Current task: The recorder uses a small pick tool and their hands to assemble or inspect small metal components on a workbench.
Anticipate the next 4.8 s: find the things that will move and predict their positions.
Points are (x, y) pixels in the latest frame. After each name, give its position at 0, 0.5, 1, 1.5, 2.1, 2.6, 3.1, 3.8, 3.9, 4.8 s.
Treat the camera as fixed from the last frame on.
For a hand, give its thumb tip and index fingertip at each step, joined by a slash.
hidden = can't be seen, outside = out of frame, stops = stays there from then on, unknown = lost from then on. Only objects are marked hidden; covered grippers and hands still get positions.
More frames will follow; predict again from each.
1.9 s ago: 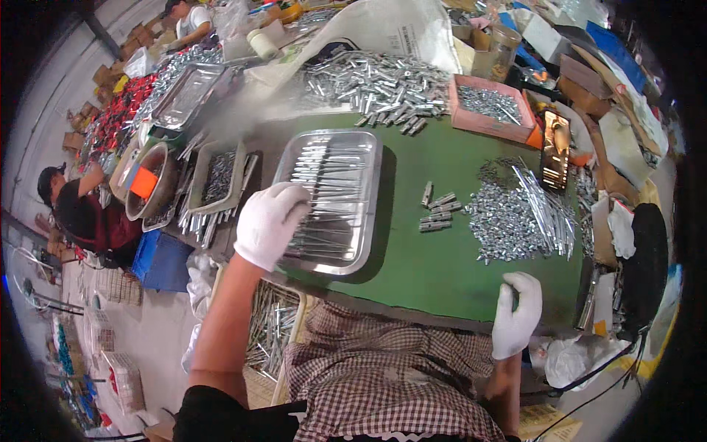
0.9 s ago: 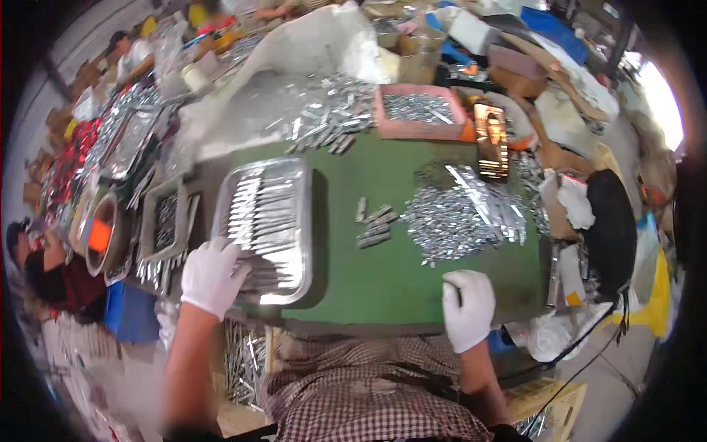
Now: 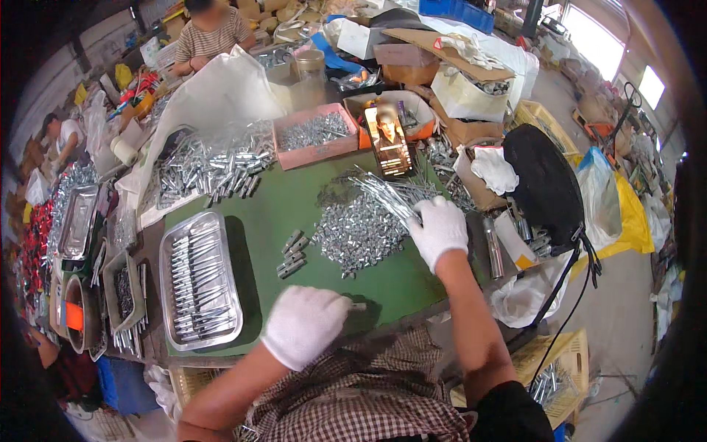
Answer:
thick steel tapping bar: (494, 249) (494, 249) (494, 249) (494, 249) (494, 249) (494, 249) (494, 249) (494, 249) (494, 249) (398, 317)
short metal sleeve: (356, 306) (371, 303) stops
thin metal rod: hidden (445, 210) (389, 293) (388, 296) (382, 295) (393, 290) (384, 294) (393, 287) stops
left hand: (338, 314)/(342, 307) (358, 314)/(365, 301) (357, 313)/(362, 300) (357, 312)/(359, 297) stops
right hand: (414, 212)/(419, 206) (440, 212)/(445, 205) (405, 292)/(396, 283) (404, 294)/(399, 288) (396, 292)/(389, 288) (412, 243)/(414, 240) (389, 289)/(382, 283) (385, 299)/(377, 291) (434, 276)/(433, 250) (398, 331)/(400, 291)

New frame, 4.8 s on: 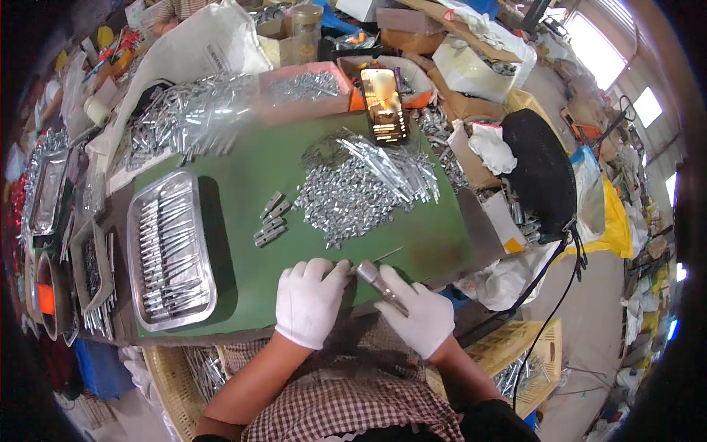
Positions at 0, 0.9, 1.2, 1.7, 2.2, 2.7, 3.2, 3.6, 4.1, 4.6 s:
thick steel tapping bar: (387, 292) (487, 228) stops
short metal sleeve: (352, 271) (143, 281) (155, 264) (159, 260) hidden hidden hidden hidden hidden hidden
thin metal rod: (382, 257) (174, 281) (183, 259) (186, 252) hidden hidden hidden hidden hidden hidden
thin metal rod: hidden hidden hidden (404, 186) (387, 246) stops
bunch of metal sleeves: hidden hidden hidden hidden (203, 146) (203, 146) (203, 146) (205, 139) (221, 135) (224, 181)
left hand: (338, 281)/(345, 265) (145, 285)/(139, 272) (151, 267)/(149, 259) (161, 283)/(159, 280) (159, 190)/(159, 185) (181, 177)/(164, 170) (199, 160)/(186, 150) (203, 150)/(195, 139) (215, 142)/(215, 132) (221, 176)/(224, 167)
right hand: (384, 306)/(389, 263) (396, 173)/(405, 170) (418, 169)/(423, 164) (413, 200)/(409, 191) (405, 259)/(402, 246) (404, 260)/(401, 248) (399, 260)/(398, 247) stops

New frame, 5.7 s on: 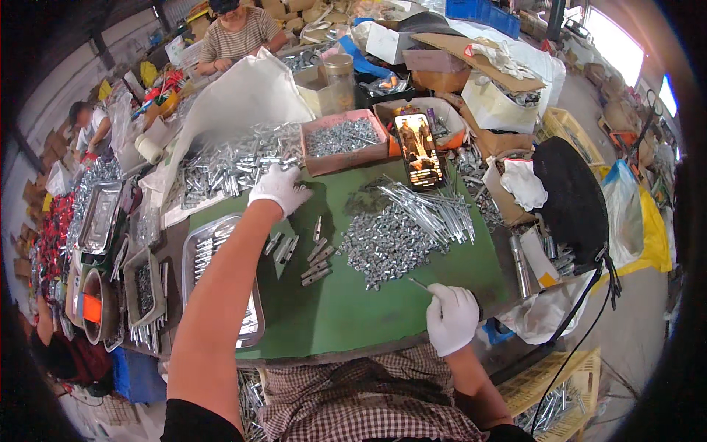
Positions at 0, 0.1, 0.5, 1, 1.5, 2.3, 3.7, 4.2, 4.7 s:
thin metal rod: (421, 285) (419, 284) (421, 285) (422, 285) (423, 286) (415, 306) (412, 305) (419, 300) (418, 301)
bunch of metal sleeves: (298, 186) (296, 188) (293, 216) (296, 236) stops
left hand: (309, 194)/(295, 178) (306, 194)/(294, 180) (301, 214)/(293, 202) (283, 218)/(279, 206) (331, 260)/(331, 251) (382, 325)/(382, 316) stops
right hand: (435, 299)/(433, 288) (433, 299)/(431, 288) (434, 299)/(432, 289) (433, 299)/(431, 288) (435, 300)/(434, 288) (434, 307)/(431, 302) (425, 302)/(421, 300) (441, 258)/(441, 254) (440, 251)/(442, 248)

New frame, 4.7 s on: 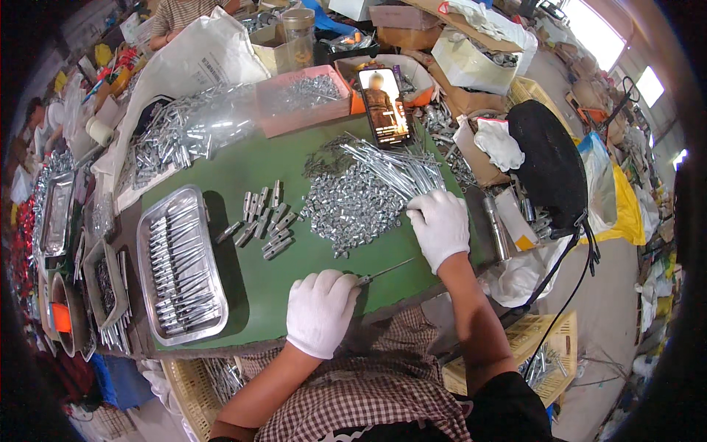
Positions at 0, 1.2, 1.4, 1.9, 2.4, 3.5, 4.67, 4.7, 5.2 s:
thick steel tapping bar: (496, 229) (496, 229) (496, 229) (407, 280) (456, 255) (495, 225) stops
thin metal rod: (392, 267) hidden hidden (379, 273) (391, 264) (188, 266) hidden hidden hidden
short metal sleeve: (363, 280) (352, 281) (362, 278) (363, 279) (366, 278) (164, 273) hidden hidden hidden
short metal sleeve: hidden hidden hidden hidden hidden hidden (336, 270) (350, 284) (363, 289)
left hand: (352, 291)/(351, 283) (348, 296)/(347, 288) (350, 294)/(351, 285) (353, 291)/(353, 283) (360, 291)/(361, 275) (165, 279)/(163, 270) (311, 272)/(316, 263) (334, 292)/(342, 283) (351, 300)/(355, 292)
right hand: (411, 213)/(413, 210) (367, 288)/(361, 276) (385, 281)/(378, 266) (412, 304)/(413, 265) (443, 269)/(462, 231) (411, 250)/(408, 235) (401, 253)/(401, 242) (403, 251)/(402, 240) (439, 164)/(440, 158)

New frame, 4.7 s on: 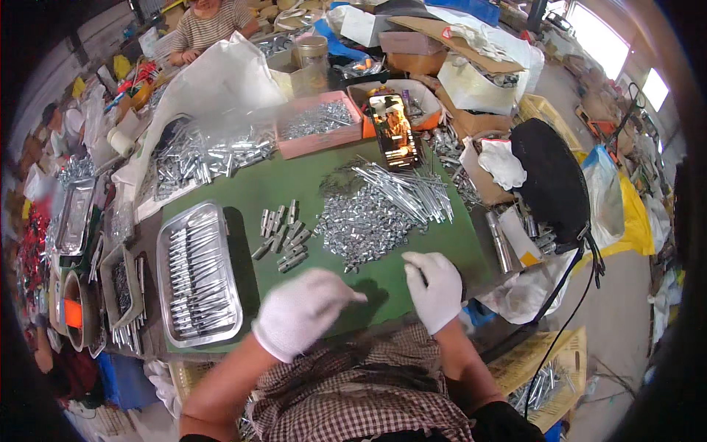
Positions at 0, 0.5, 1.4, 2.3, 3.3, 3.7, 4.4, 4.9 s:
short metal sleeve: (358, 297) (371, 303) (375, 299) stops
left hand: (342, 304)/(349, 296) (359, 313)/(362, 306) (365, 311)/(367, 298) stops
right hand: (409, 267)/(409, 257) (446, 184)/(448, 178) (409, 295)/(398, 288) (403, 297)/(399, 292) (408, 243)/(407, 241) (412, 240)/(409, 239) (409, 243)/(408, 241) (396, 294)/(389, 282)

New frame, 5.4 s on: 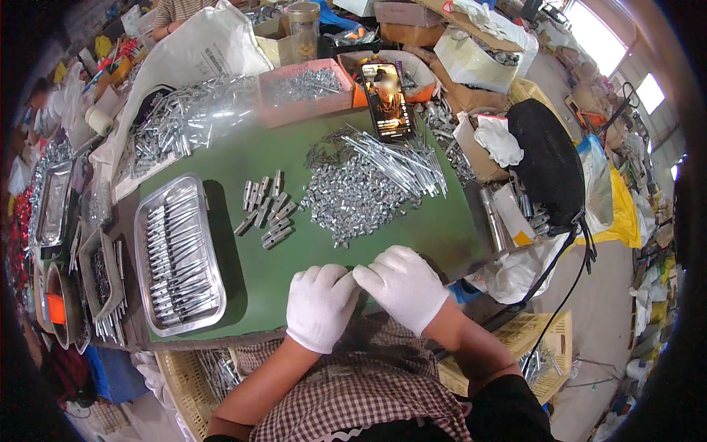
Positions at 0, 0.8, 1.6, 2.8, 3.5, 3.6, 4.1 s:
thick steel tapping bar: (493, 219) (399, 288) (493, 221) stops
short metal sleeve: (356, 276) (366, 276) (232, 265) (155, 268) hidden hidden hidden
thin metal rod: (390, 264) (400, 261) (262, 263) (183, 256) hidden hidden hidden
left hand: (353, 291)/(355, 281) (355, 285)/(359, 274) (229, 275)/(225, 263) (151, 272)/(151, 267) (159, 303)/(164, 290) stops
right hand: (371, 287)/(361, 274) (399, 307)/(401, 268) (416, 248)/(416, 231) (406, 247)/(403, 233) (197, 267)/(200, 267) stops

